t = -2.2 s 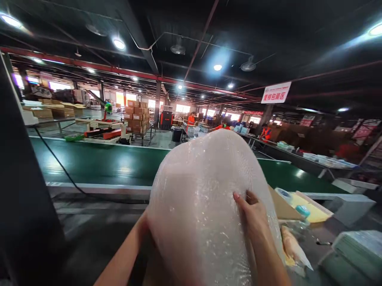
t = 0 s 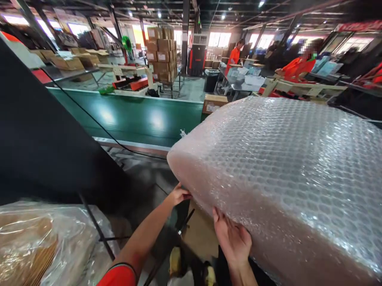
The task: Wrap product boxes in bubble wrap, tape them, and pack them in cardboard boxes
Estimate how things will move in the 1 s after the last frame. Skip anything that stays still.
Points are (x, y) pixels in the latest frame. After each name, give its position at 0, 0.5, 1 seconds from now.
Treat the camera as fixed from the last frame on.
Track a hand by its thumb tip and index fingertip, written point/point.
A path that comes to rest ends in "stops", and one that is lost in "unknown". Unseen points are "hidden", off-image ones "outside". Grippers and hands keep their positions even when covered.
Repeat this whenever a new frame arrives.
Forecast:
large bubble wrap roll: (284, 183) (240, 184) (232, 186)
left hand: (191, 194)/(188, 184) (179, 196)/(177, 190) (177, 190)/(176, 190)
right hand: (243, 221)/(234, 205) (215, 210)/(210, 204) (213, 214)/(210, 207)

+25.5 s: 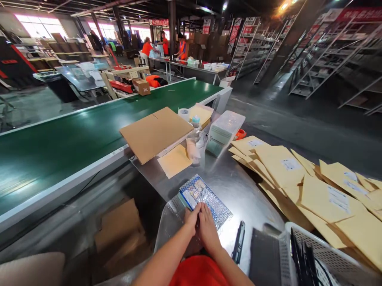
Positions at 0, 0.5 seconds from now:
right hand: (199, 222)/(194, 208) (213, 193)/(208, 191)

